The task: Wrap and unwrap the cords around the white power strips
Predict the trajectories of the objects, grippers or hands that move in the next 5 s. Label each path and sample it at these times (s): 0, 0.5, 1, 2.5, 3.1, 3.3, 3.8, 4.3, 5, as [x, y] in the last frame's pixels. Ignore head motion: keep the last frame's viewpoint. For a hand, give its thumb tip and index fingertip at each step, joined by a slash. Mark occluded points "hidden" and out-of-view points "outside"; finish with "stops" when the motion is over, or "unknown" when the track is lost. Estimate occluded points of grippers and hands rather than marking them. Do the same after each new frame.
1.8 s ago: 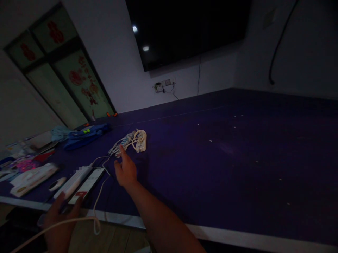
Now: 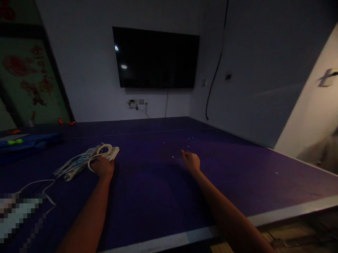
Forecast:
white power strip with thick white cord: [109, 156] [129, 148] [158, 164] [159, 176] [162, 176] stops
left hand: [112, 160]/[99, 158] [130, 153]/[123, 149] [158, 167]/[154, 159] [139, 154]/[138, 147] [147, 160]/[150, 152] [149, 162]/[153, 154] [155, 164]/[153, 156] [161, 168]/[155, 170] [161, 169]/[157, 174]
right hand: [181, 151]/[183, 160] [179, 152]/[181, 160] [168, 170]/[161, 154] [165, 170]/[152, 166] [168, 156]/[165, 152] [163, 159]/[160, 157] [164, 159]/[163, 160] [160, 162]/[159, 161] [164, 158]/[163, 159]

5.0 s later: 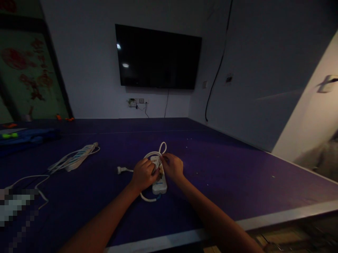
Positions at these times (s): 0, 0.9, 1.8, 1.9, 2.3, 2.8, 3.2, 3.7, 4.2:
left hand: [158, 168]/[154, 173] [162, 171]/[154, 170] [161, 171]/[157, 176] [161, 172]/[158, 175] [159, 169]/[156, 166] [148, 168]/[150, 169] [150, 166]/[150, 161] [149, 161]/[148, 152] [141, 158]/[139, 148]
right hand: [161, 157]/[161, 158] [161, 159]/[160, 159] [171, 155]/[170, 155] [171, 155]/[171, 156] [173, 152]/[172, 153] [171, 154]/[172, 149] [175, 150]/[176, 143] [171, 150]/[173, 143] [161, 173]/[162, 147]

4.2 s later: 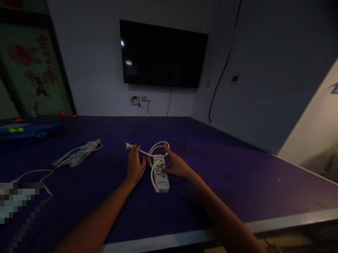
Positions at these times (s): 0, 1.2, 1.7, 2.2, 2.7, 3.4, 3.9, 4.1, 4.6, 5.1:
white power strip with thick white cord: [161, 174] [167, 171] [161, 168] [117, 145] [144, 152] [144, 152] [134, 148] [141, 150] [157, 164] [159, 163]
left hand: [144, 157]/[142, 146] [167, 177]/[166, 165] [165, 174]/[155, 165] [122, 146]/[116, 150] [149, 157]/[138, 147] [147, 157]/[139, 151] [137, 151]/[130, 151] [144, 155]/[137, 150] [159, 174]/[153, 156] [161, 174]/[153, 155]
right hand: [163, 172]/[165, 146] [195, 157]/[200, 149] [187, 157]/[197, 142] [194, 157]/[205, 144] [187, 147]/[190, 143] [189, 150]/[188, 150] [203, 150]/[201, 144] [199, 153]/[196, 147] [182, 149]/[182, 136] [165, 159]/[161, 149]

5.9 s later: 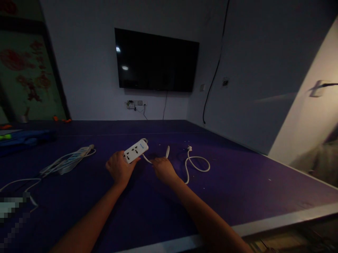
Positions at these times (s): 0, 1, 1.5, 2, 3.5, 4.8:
white power strip with thick white cord: [132, 153] [145, 163] [149, 168] [149, 162] [134, 158] [141, 168]
left hand: [138, 157]/[125, 153] [146, 172]/[140, 157] [150, 177]/[145, 159] [154, 171]/[143, 156] [139, 162]/[129, 155] [143, 172]/[149, 156]
right hand: [154, 166]/[150, 163] [157, 161]/[158, 156] [163, 156]/[165, 154] unknown

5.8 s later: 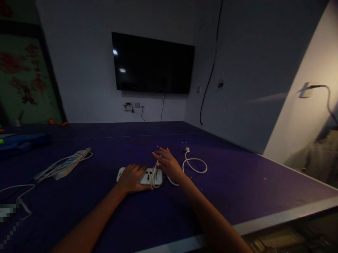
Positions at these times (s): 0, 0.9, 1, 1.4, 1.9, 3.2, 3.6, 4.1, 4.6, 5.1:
white power strip with thick white cord: [142, 176] [146, 172] [145, 168] [129, 161] [129, 164] [139, 175] [142, 180] [145, 183] [148, 183] [146, 176]
left hand: [153, 190]/[148, 169] [156, 186]/[147, 164] [155, 178]/[144, 162] [139, 161]/[129, 160] [140, 163]/[129, 165] [149, 191]/[146, 172] [151, 199]/[149, 175] [153, 202]/[152, 178] [156, 202]/[154, 175] [154, 196]/[148, 167]
right hand: [156, 165]/[152, 156] [154, 165]/[151, 161] [152, 167]/[150, 160] [152, 170]/[149, 167] [150, 175]/[148, 173] [148, 179]/[148, 169] [149, 185]/[147, 170] [158, 161]/[165, 169] [160, 157]/[165, 168] [156, 159]/[158, 172]

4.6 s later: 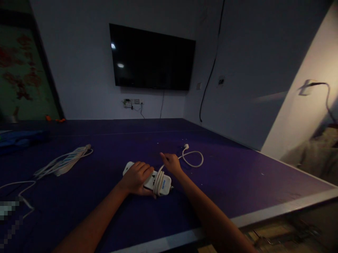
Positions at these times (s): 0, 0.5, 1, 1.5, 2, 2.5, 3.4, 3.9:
white power strip with thick white cord: [148, 179] [147, 172] [142, 163] [119, 153] [121, 158] [133, 164] [136, 169] [145, 177]
left hand: [157, 196]/[154, 171] [155, 191]/[149, 163] [151, 167]/[141, 148] [127, 150]/[115, 145] [132, 155]/[118, 148] [143, 164]/[136, 151] [147, 178]/[142, 158] [154, 193]/[153, 169]
right hand: [161, 154]/[165, 164] [157, 155]/[158, 169] [153, 166]/[151, 164] [150, 170]/[151, 170] [145, 173]/[148, 173] [151, 164]/[153, 162] [162, 164]/[167, 162] [157, 162]/[165, 164]

